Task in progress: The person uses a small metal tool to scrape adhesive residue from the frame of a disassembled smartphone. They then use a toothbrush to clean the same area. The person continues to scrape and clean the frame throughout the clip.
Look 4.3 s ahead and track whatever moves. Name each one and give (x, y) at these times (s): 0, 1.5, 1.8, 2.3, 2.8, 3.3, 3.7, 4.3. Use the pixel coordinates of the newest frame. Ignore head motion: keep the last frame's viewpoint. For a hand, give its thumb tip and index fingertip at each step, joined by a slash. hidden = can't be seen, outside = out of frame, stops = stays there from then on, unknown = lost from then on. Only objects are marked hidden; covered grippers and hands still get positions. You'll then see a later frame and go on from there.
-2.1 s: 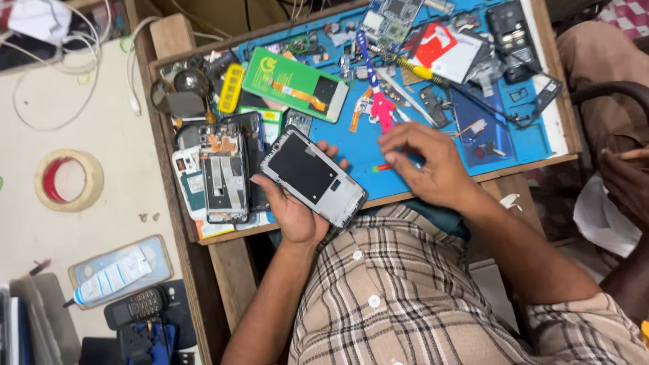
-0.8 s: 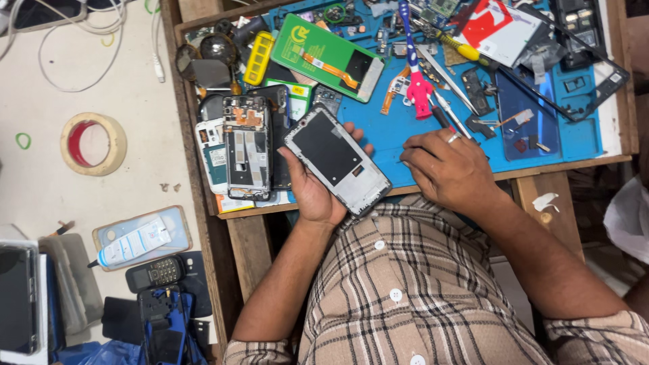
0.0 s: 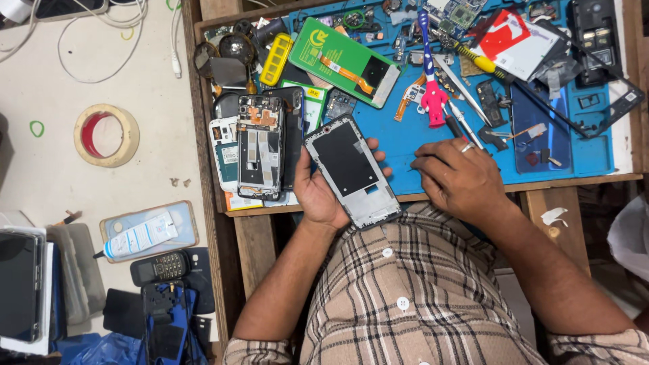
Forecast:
smartphone frame with black and silver plate: (352, 172) (394, 208) (394, 209) (393, 210) (393, 209) (393, 209) (389, 209) (396, 197)
small metal scraper blade: (414, 168) (402, 155) (400, 158) (403, 156) (402, 155) (402, 158) (387, 184) hidden
left hand: (300, 148)/(357, 130) (375, 161)/(419, 175) (377, 163)/(419, 180) (376, 163)/(418, 179) (376, 163)/(421, 180) (376, 165)/(415, 173) (377, 165)/(409, 173) (373, 165)/(422, 173)
right hand: (425, 172)/(417, 167) (406, 155)/(406, 148) (403, 159)/(404, 155) (407, 157)/(408, 153) (406, 157)/(407, 151) (404, 162)/(407, 161) (392, 185)/(397, 187) (367, 244)/(365, 239)

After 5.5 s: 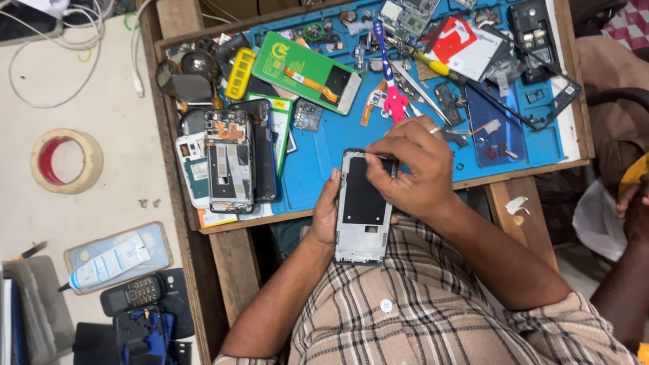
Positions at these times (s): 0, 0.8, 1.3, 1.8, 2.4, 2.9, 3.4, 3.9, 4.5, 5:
smartphone frame with black and silver plate: (365, 207) (320, 182) (314, 175) stops
small metal scraper blade: (367, 155) (410, 146) (392, 173) (373, 184) (371, 189) (361, 205) (367, 178) (365, 177) (355, 169) (358, 168)
left hand: (332, 168)/(376, 168) (273, 154)/(323, 126) (309, 168)/(286, 139) (309, 167)/(285, 144) (317, 170)/(291, 150) (313, 167)/(286, 147) (307, 167)/(282, 144) (308, 166)/(284, 143) (308, 161)/(282, 137) (308, 159)/(283, 137)
right hand: (371, 155)/(373, 148) (409, 149)/(407, 136) (394, 173)/(393, 167) (378, 188)/(377, 183) (373, 190)/(375, 189) (365, 212)/(367, 210) (373, 188)/(371, 181) (373, 184)/(370, 181) (363, 177)/(359, 169) (363, 178)/(360, 168)

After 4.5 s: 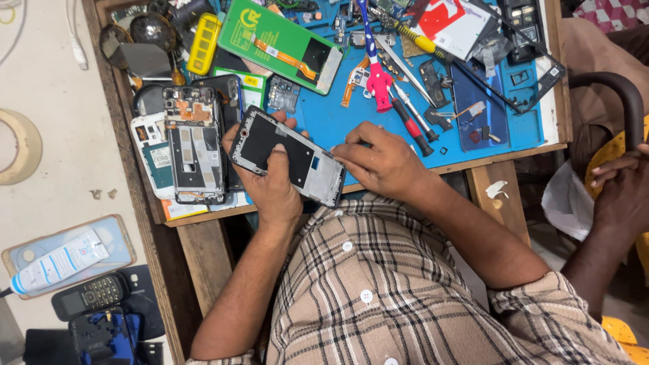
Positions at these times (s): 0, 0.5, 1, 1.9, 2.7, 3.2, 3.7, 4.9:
smartphone frame with black and silver plate: (288, 157) (289, 159) (289, 158) (290, 156) (293, 161) (295, 160) (294, 171) (353, 166)
small metal scraper blade: (333, 154) (335, 154) (328, 152) (349, 162) (318, 144) (348, 161) (379, 156) hidden
left hand: (281, 147)/(250, 122) (281, 145)/(252, 121) (281, 144)/(253, 120) (281, 145)/(254, 121) (286, 149)/(261, 123) (288, 148)/(262, 122) (267, 164)/(257, 122) (315, 174)/(295, 156)
right hand: (341, 162)/(336, 155) (340, 164)/(338, 153) (338, 162)/(334, 149) (356, 174)/(351, 163) (329, 152)/(321, 142) (353, 170)/(348, 160) (374, 161)/(372, 155) (421, 139)/(425, 131)

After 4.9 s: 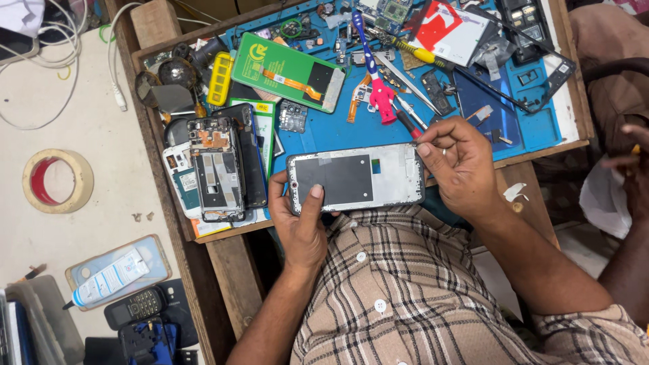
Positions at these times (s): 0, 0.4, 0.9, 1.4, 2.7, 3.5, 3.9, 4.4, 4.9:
smartphone frame with black and silver plate: (355, 178) (336, 182) (335, 190) (346, 202) stops
small metal scraper blade: hidden hidden (393, 157) (333, 162) (333, 167) (344, 168) (333, 175) (343, 170) (332, 173)
left hand: (318, 187)/(301, 172) (305, 182)/(286, 163) (307, 176)/(296, 151) (331, 182)/(321, 153) (339, 185)/(325, 161) (341, 189)/(318, 157) (340, 187)/(327, 158) stops
right hand: (422, 148)/(425, 140) (406, 170)/(408, 162) (394, 154)/(399, 149) (325, 163)/(327, 154) (330, 167)/(339, 164) (339, 167)/(343, 160) (331, 177)/(337, 171) (337, 169)/(342, 164) (329, 174)/(335, 168)

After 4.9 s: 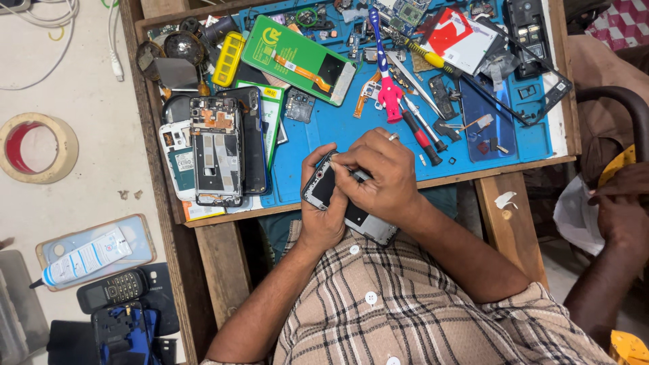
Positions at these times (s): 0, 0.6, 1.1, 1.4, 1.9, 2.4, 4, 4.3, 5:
smartphone frame with black and silver plate: (349, 199) (356, 197) (358, 197) (359, 197) (361, 198) (361, 205) hidden hidden hidden
pink and blue toothbrush: (384, 73) (384, 73) (384, 73) (384, 73) (384, 73) (384, 73) (389, 52) (394, 68) (404, 100)
small metal scraper blade: (338, 165) hidden hidden hidden (368, 161) hidden (379, 132) stops
left hand: (347, 180)/(332, 149) (354, 172)/(340, 138) (378, 150)/(352, 125) (371, 164)/(349, 134) (352, 177)/(338, 143) (351, 179)/(333, 146) (332, 161)/(319, 125) (329, 149)/(322, 113) (328, 125)/(337, 89)
right hand: (335, 166)/(342, 160) (352, 172)/(355, 149) (330, 151)/(332, 150) (336, 166)/(333, 151) (355, 160)/(360, 151) (364, 160)/(369, 150) (427, 100)/(402, 104) (342, 157)/(337, 120) (342, 177)/(337, 157)

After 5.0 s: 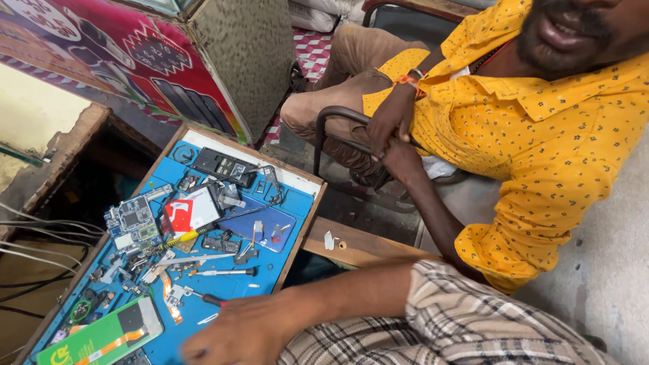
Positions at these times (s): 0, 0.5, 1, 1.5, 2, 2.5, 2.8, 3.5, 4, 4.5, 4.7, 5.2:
pink and blue toothbrush: (203, 296) (223, 297) outside outside outside (247, 352) (240, 328) (167, 338) (172, 345) (241, 353) outside (261, 350)
left hand: (180, 354)/(182, 310) outside/(113, 354) outside/(114, 364) outside outside outside outside outside outside outside outside outside
right hand: outside/(213, 361) (215, 333)/(176, 327) outside outside outside (271, 344)/(238, 355) (268, 334)/(234, 340) (210, 337)/(165, 348) (226, 333)/(183, 348) (267, 345)/(229, 357) (262, 352)/outside (282, 340)/(258, 343)

